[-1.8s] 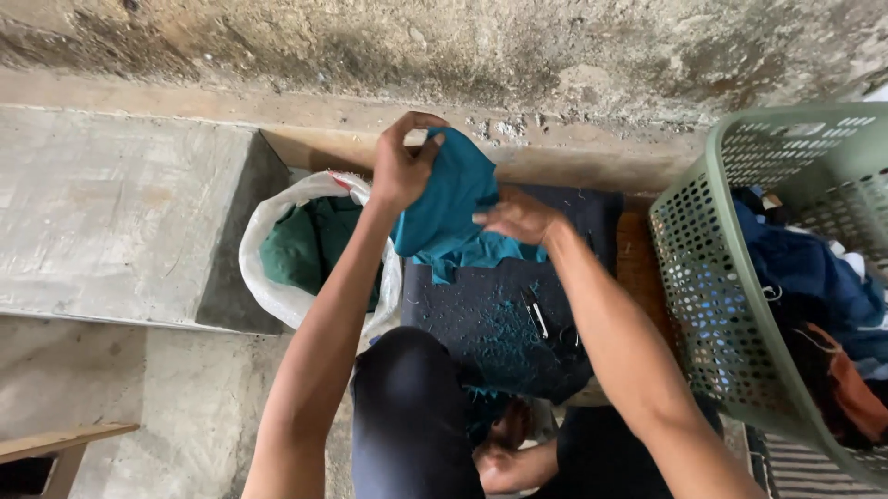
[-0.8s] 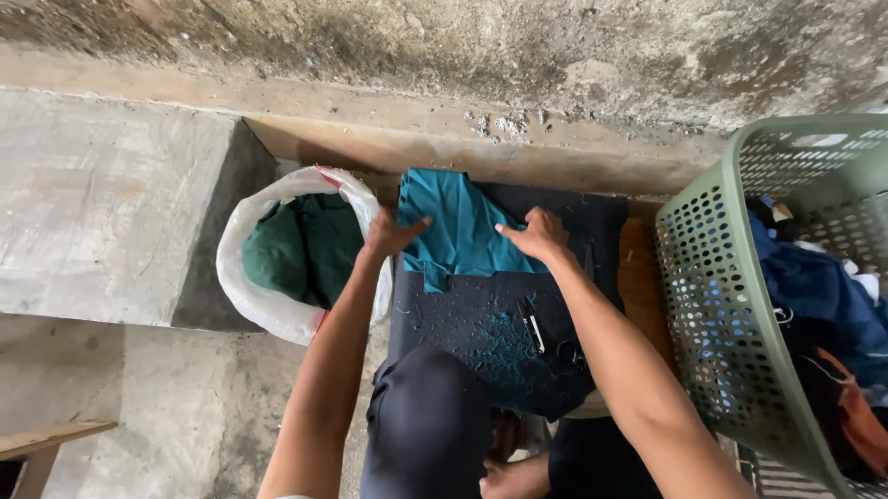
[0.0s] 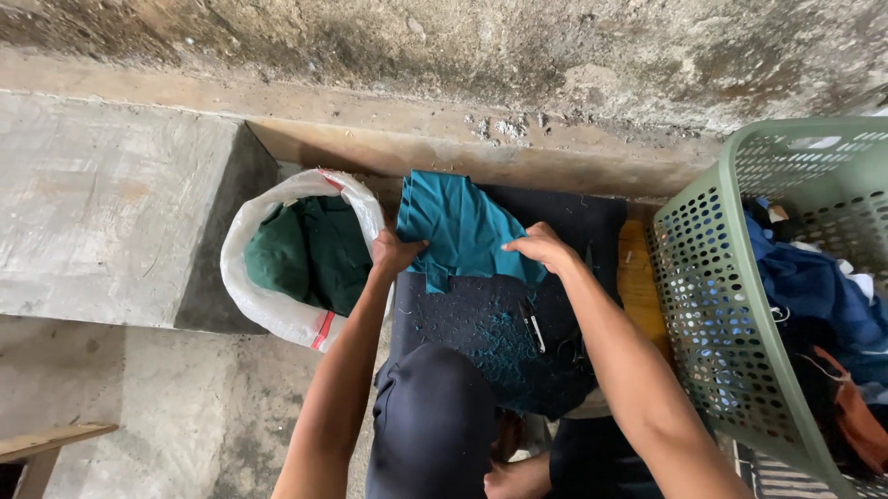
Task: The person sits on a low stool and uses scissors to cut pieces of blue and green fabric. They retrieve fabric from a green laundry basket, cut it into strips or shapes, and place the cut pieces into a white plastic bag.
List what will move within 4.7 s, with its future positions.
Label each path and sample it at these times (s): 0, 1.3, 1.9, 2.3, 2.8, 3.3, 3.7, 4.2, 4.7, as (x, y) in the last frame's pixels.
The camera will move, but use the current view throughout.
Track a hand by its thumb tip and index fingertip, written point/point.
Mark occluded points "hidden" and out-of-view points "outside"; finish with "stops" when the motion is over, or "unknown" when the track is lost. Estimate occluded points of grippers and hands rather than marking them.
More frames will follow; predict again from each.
teal fabric piece: (461, 230) (463, 281) (453, 233) (460, 225) (462, 216) (466, 172) (489, 202) (444, 247) (473, 333)
left hand: (428, 246)/(401, 237) (426, 299)/(383, 282) (405, 204)/(381, 201) (441, 269)/(459, 241) (441, 246)/(450, 226) (459, 186)/(464, 169) (496, 234)/(500, 191) (396, 203)/(423, 202) (465, 326)/(456, 291)
right hand: (506, 250)/(522, 242) (518, 291)/(521, 291) (522, 185)/(527, 215) (482, 246)/(491, 242) (477, 258)/(465, 228) (463, 199)/(475, 170) (515, 194)/(467, 185) (500, 240)/(535, 207) (471, 328)/(481, 298)

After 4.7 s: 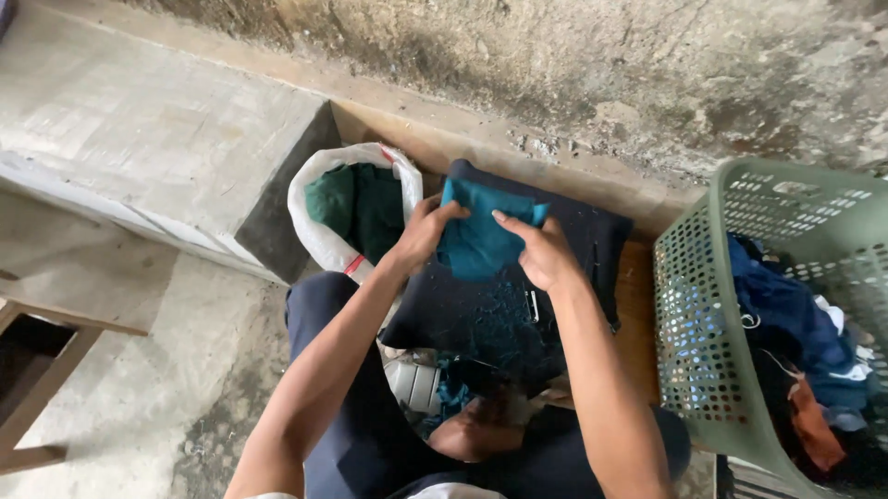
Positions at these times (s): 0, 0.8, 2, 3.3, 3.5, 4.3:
teal fabric piece: (484, 226) (370, 205) (374, 287) hidden hidden hidden
white plastic bag: (355, 211) (358, 211) (339, 198) (382, 185) stops
navy blue fabric piece: (784, 308) (784, 308) (784, 308) (784, 308) (765, 276) (805, 241)
blue and white fabric scrap: (841, 391) (841, 391) (841, 391) (841, 391) (841, 391) (796, 320)
left hand: (481, 206)/(477, 202) (335, 257)/(320, 263) (310, 256)/(298, 230) (553, 279)/(549, 261) (582, 282)/(583, 261) (757, 235)/(775, 216)
right hand: (484, 215)/(496, 203) (374, 200)/(386, 200) (348, 289)/(339, 270) (804, 284)/(843, 280) (751, 317)/(803, 292) (832, 309)/(854, 309)

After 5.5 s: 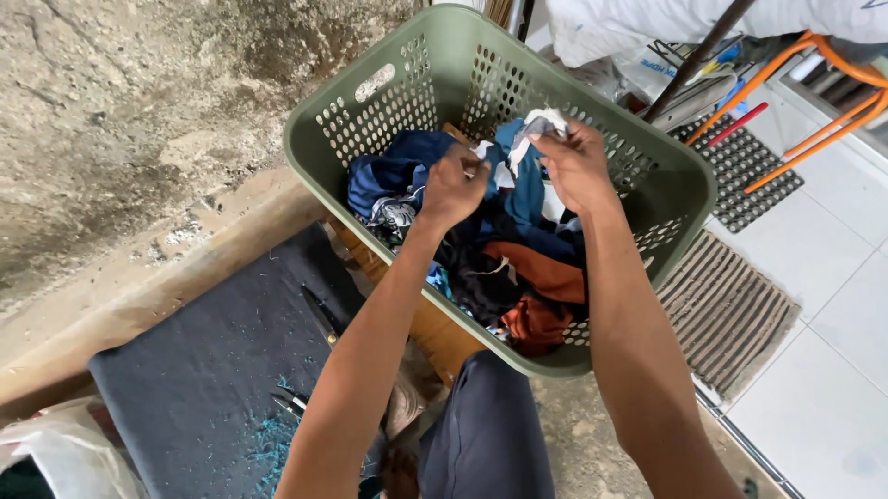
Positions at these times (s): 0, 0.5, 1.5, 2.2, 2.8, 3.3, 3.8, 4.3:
blue and white fabric scrap: (522, 169) (517, 161) (396, 124) (159, 131) (323, 172) (366, 220) stops
green fabric strip: hidden hidden hidden hidden (536, 180) (560, 129) (521, 86) (338, 156)
left hand: (490, 168)/(484, 165) (508, 192)/(496, 191) (327, 65)/(351, 80) outside (289, 140)/(289, 125) (456, 232)/(442, 203) (515, 201)/(512, 187) (274, 197)/(276, 232)
right hand: (526, 134)/(537, 130) (538, 135)/(546, 146) (517, 224)/(522, 217) (528, 190)/(531, 199) (548, 188)/(560, 198) (589, 77)/(590, 79) outside (441, 73)/outside

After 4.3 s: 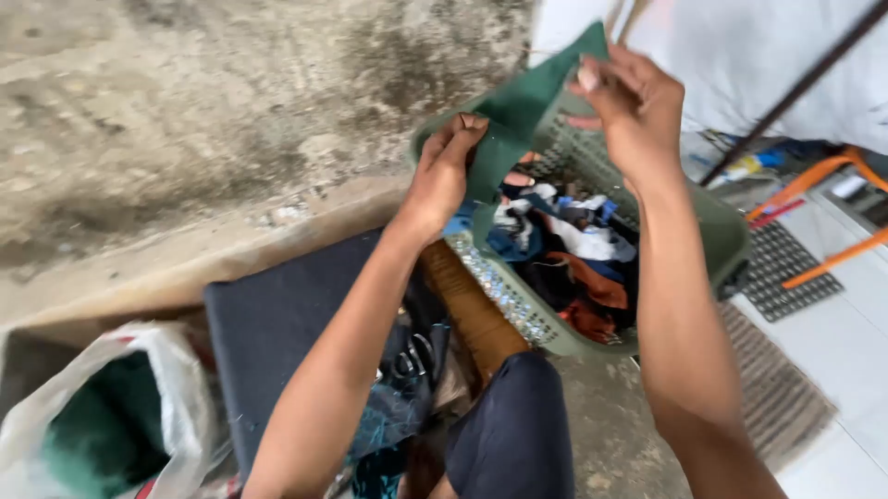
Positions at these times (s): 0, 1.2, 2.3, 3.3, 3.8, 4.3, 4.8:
green fabric strip: (516, 114) (180, 420) (255, 429) (281, 460) (292, 457) (217, 482) (213, 479)
small thread snips: (360, 356) (360, 356) hidden hidden hidden hidden (347, 325)
left hand: (481, 125)/(474, 147) (185, 425)/(181, 387) (235, 472)/(217, 443) (303, 485)/(273, 470) (305, 459)/(296, 422) (238, 457)/(211, 423) (216, 444)/(203, 436)
right hand: (587, 77)/(606, 42) (356, 363)/(366, 357) (260, 413)/(272, 404) (262, 463)/(271, 449) (290, 380)/(305, 388) (365, 357)/(372, 354) (333, 341)/(342, 324)

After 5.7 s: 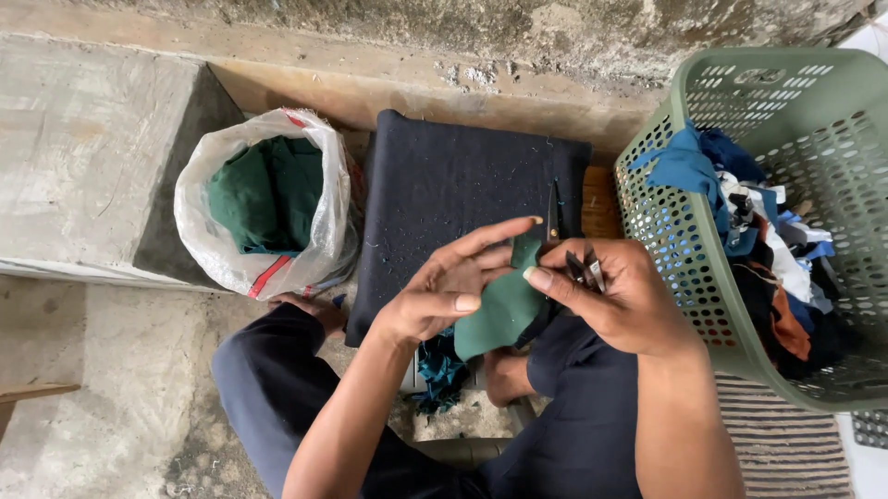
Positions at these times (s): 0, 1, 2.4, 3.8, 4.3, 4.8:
green fabric strip: (505, 302) (488, 283) (505, 232) (513, 228) (501, 218) (508, 228)
small thread snips: (587, 272) (566, 266) (579, 257) (592, 249) (549, 250) (541, 257)
left hand: (477, 306)/(526, 217) (511, 298)/(529, 226) (518, 245)/(511, 209) (534, 244)/(530, 218) (520, 241)/(513, 208) (526, 245)/(522, 210)
right hand: (531, 274)/(535, 290) (506, 271)/(507, 268) (528, 238)/(530, 241) (553, 233)/(547, 268) (555, 257)/(547, 299) (546, 252)/(551, 305)

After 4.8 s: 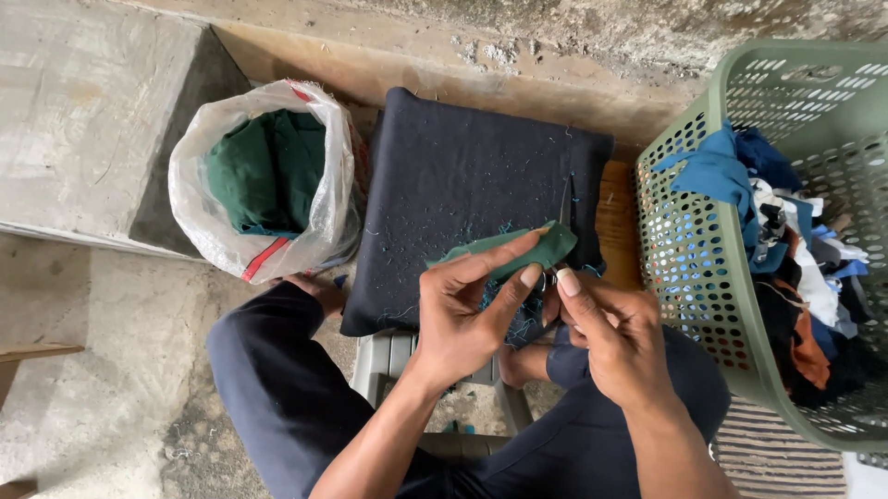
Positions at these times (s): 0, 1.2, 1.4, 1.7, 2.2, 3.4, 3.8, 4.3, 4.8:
green fabric strip: (519, 249) (530, 251) (530, 251) (530, 251) (531, 251) (539, 255) (521, 254) (499, 262) (504, 277)
small thread snips: (554, 280) (556, 286) (556, 287) (558, 288) (557, 286) (563, 290) (568, 295) (591, 269) (582, 290)
left hand: (538, 270)/(536, 231) (545, 273)/(541, 235) (546, 273)/(542, 232) (547, 276)/(543, 232) (544, 277)/(540, 233) (557, 285)/(552, 239) (544, 276)/(535, 231) (531, 288)/(519, 223) (510, 299)/(482, 192)
right hand: (559, 276)/(560, 334) (564, 275)/(561, 331) (563, 277)/(565, 333) (563, 276)/(571, 336) (562, 279)/(567, 337) (565, 276)/(566, 335) (578, 282)/(557, 294) (552, 276)/(549, 261) (529, 298)/(539, 291)

